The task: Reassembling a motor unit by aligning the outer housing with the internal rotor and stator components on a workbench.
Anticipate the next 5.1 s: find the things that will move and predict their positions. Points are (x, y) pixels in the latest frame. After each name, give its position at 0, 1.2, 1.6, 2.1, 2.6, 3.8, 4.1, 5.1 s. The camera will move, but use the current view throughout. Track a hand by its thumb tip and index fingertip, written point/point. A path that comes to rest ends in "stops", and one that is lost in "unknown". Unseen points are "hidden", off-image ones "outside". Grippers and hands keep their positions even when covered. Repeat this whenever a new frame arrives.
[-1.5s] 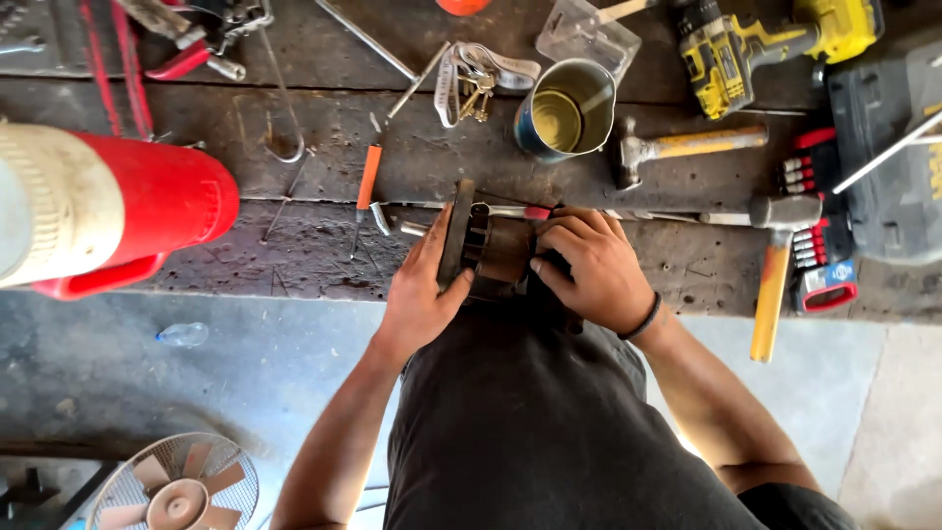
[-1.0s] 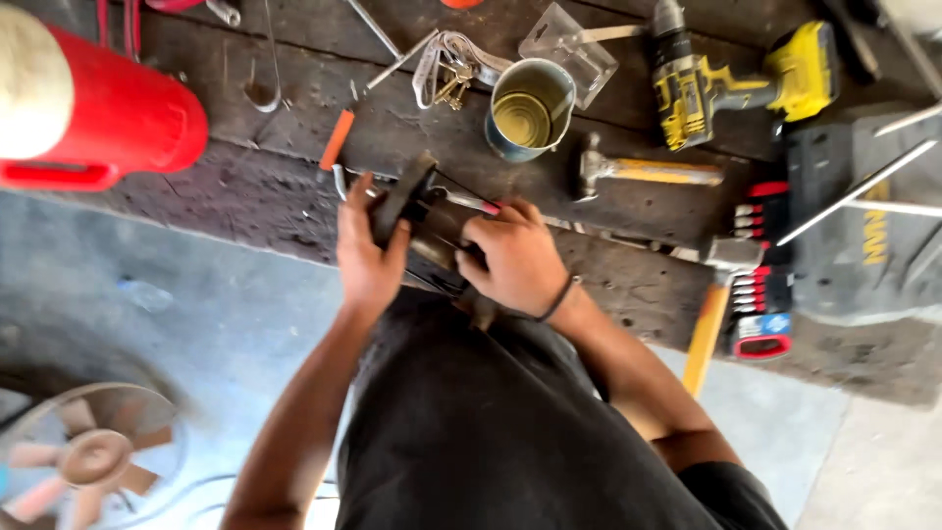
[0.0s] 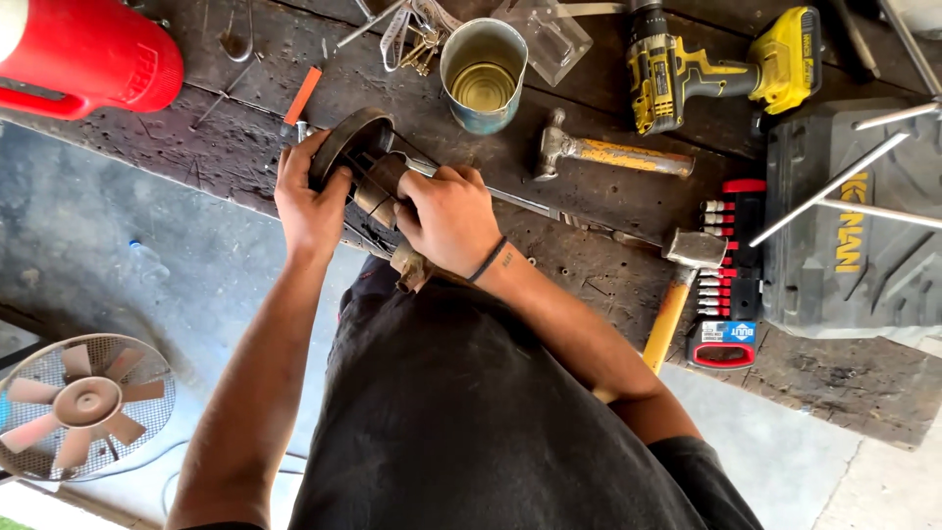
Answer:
rusty motor rotor assembly with end caps: (380, 188) (384, 198) (396, 216) (399, 211) (400, 211) (374, 195) (380, 186) (395, 192)
left hand: (340, 171)/(326, 135) (314, 145)/(330, 134) (314, 166)/(319, 169) (318, 156)/(322, 163) (302, 188)/(315, 183) (323, 155)/(329, 148) (328, 156)/(335, 143) (298, 236)/(309, 233)
right hand: (406, 203)/(412, 202) (395, 190)/(400, 191) (480, 224)/(489, 209) (532, 270)/(543, 261) (441, 204)/(441, 195) (310, 125)/(308, 138) (342, 138)/(341, 128) (373, 174)/(385, 178)

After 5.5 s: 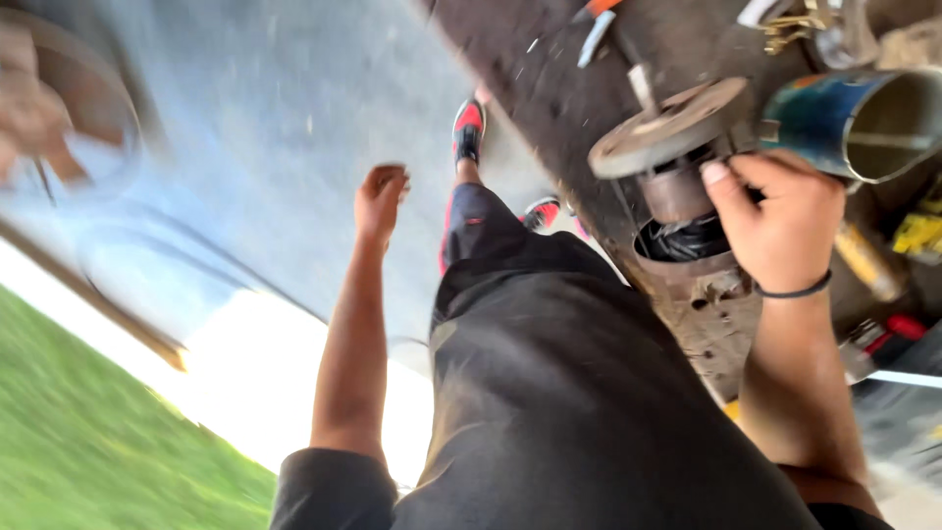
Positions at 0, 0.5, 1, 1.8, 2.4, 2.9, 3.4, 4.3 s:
left hand: (402, 186)/(406, 176) (398, 335)/(404, 337) (263, 315)/(267, 309) (290, 356)/(300, 349) (348, 360)/(346, 349) unknown
right hand: (710, 164)/(722, 178) (716, 195)/(739, 173) (363, 339)/(356, 322) (302, 310)/(320, 290) (404, 242)/(408, 241) (391, 168)/(373, 143) (404, 171)/(384, 150) (403, 163)/(384, 151)

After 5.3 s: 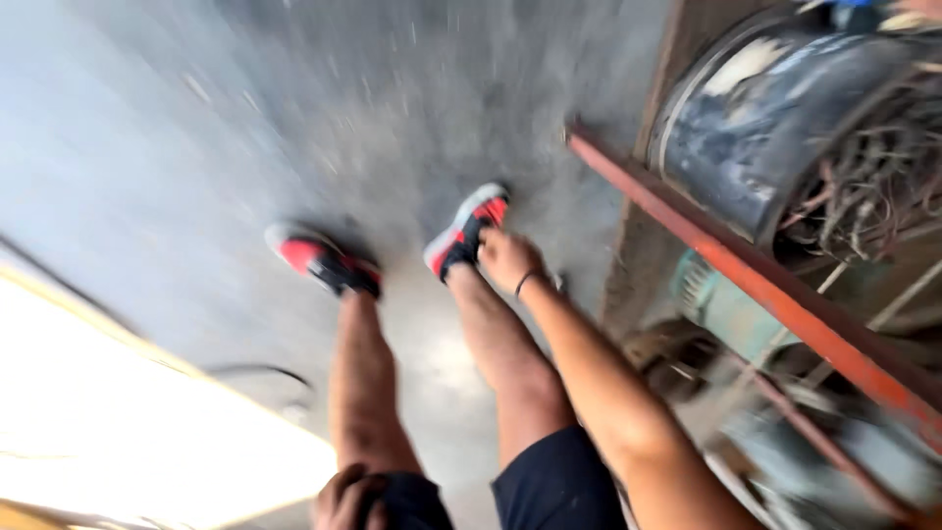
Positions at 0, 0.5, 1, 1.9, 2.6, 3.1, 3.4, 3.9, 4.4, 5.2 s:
right hand: (475, 253)/(472, 245) (509, 454)/(509, 453) (543, 430)/(534, 417) (761, 458)/(750, 452) outside outside outside outside outside outside

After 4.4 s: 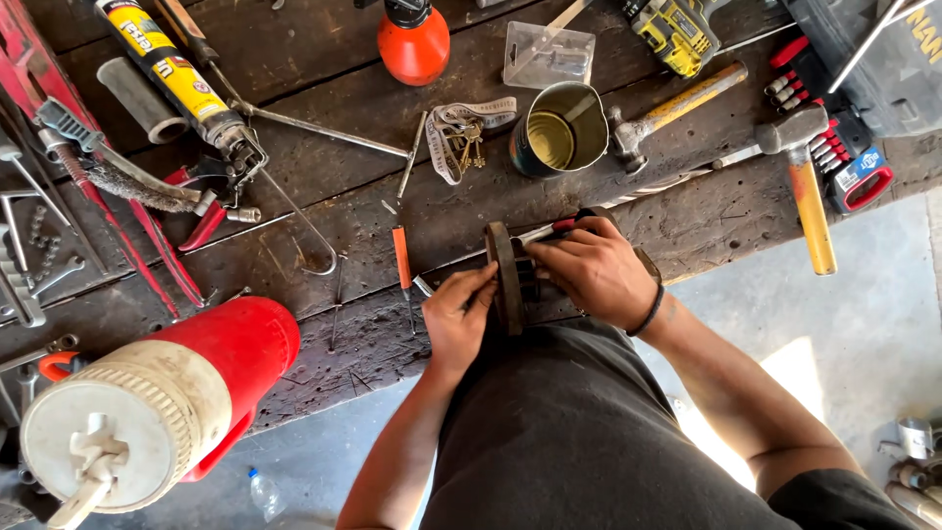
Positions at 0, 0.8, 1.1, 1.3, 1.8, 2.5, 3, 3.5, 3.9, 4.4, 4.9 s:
rusty motor rotor assembly with end caps: (533, 280) (535, 281) (536, 281) (560, 273) (556, 272) (553, 277) (561, 260) (556, 268) stops
long thin through bolt: (337, 303) (337, 303) (337, 303) (337, 303) (337, 303) (337, 303) (387, 320) (448, 340) (546, 348) (547, 331) (562, 345)
left hand: (494, 281)/(494, 265) (496, 285)/(494, 274) (494, 285)/(489, 267) (468, 292)/(455, 268) (520, 334)/(485, 265) (483, 285)/(468, 251) (350, 309)/(328, 292) (425, 336)/(429, 327) (515, 379)/(515, 350) (469, 346)/(489, 382) (537, 353)/(532, 352)
right hand: (535, 270)/(531, 256) (527, 280)/(544, 270) (536, 272)/(550, 257) (636, 243)/(645, 193) (635, 308)/(623, 242) (626, 232)/(620, 250) (629, 267)/(625, 238) (605, 323)/(596, 283) (597, 320)/(579, 322) (626, 331)/(606, 303) (587, 348)/(586, 337)

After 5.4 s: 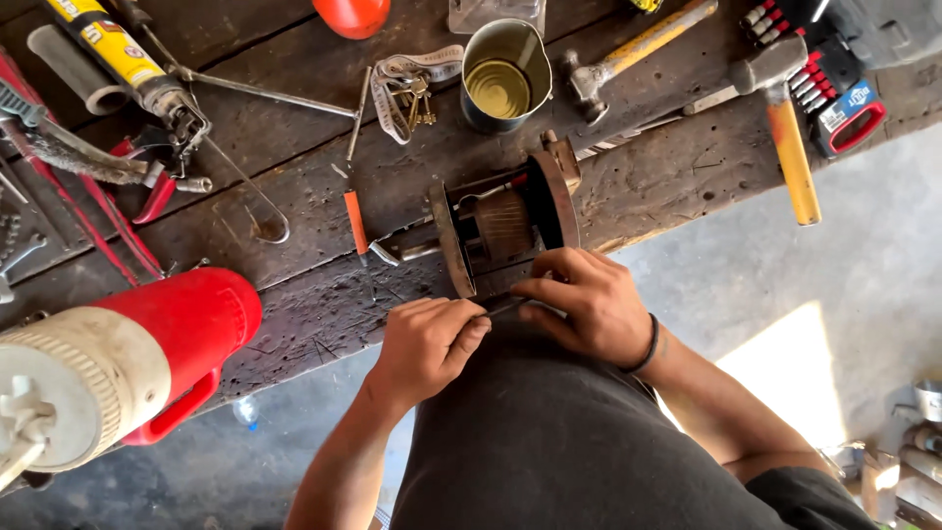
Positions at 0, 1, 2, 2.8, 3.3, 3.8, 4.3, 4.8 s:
long thin through bolt: (503, 308) (498, 311) (491, 315) (466, 305) (525, 267) (660, 258) (656, 224) (613, 225)
left hand: (487, 319)/(481, 325) (469, 295)/(464, 340) (469, 320)/(485, 317) (511, 313)/(511, 298) (531, 311)/(527, 314) (632, 276)/(623, 261) (513, 284)/(515, 280) (519, 263)/(524, 256)
right hand: (517, 309)/(517, 290) (524, 313)/(518, 302) (514, 315)/(506, 307) (509, 317)/(481, 285) (583, 303)/(545, 273) (644, 280)/(632, 234) (674, 214)/(668, 209) (632, 217)/(628, 211)

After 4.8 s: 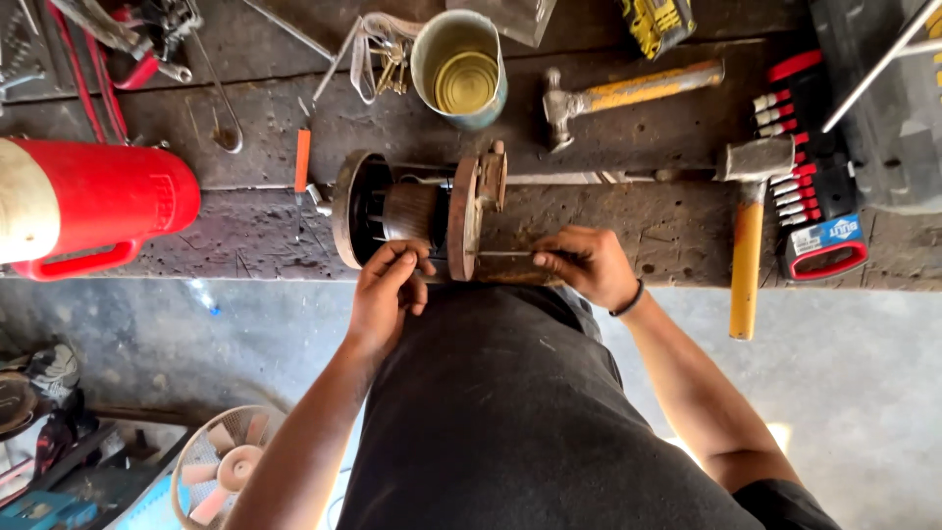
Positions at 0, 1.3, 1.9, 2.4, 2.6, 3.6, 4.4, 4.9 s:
long thin through bolt: (493, 253) (429, 251) (430, 249) (426, 240) (417, 243) (399, 240) (414, 245) (423, 250)
left hand: (412, 255)/(424, 251) (378, 242)/(397, 230) (391, 245)/(414, 234) (337, 260)/(335, 252) (338, 236)/(337, 228) (321, 245)/(336, 237) (297, 247)/(310, 215) (304, 249)/(306, 237)
right hand: (534, 255)/(536, 249) (483, 259)/(492, 249) (472, 249)/(483, 250) (494, 250)/(501, 246) (497, 254)/(502, 254) (479, 245)/(477, 251) (478, 251)/(475, 252) (484, 251)/(482, 253)

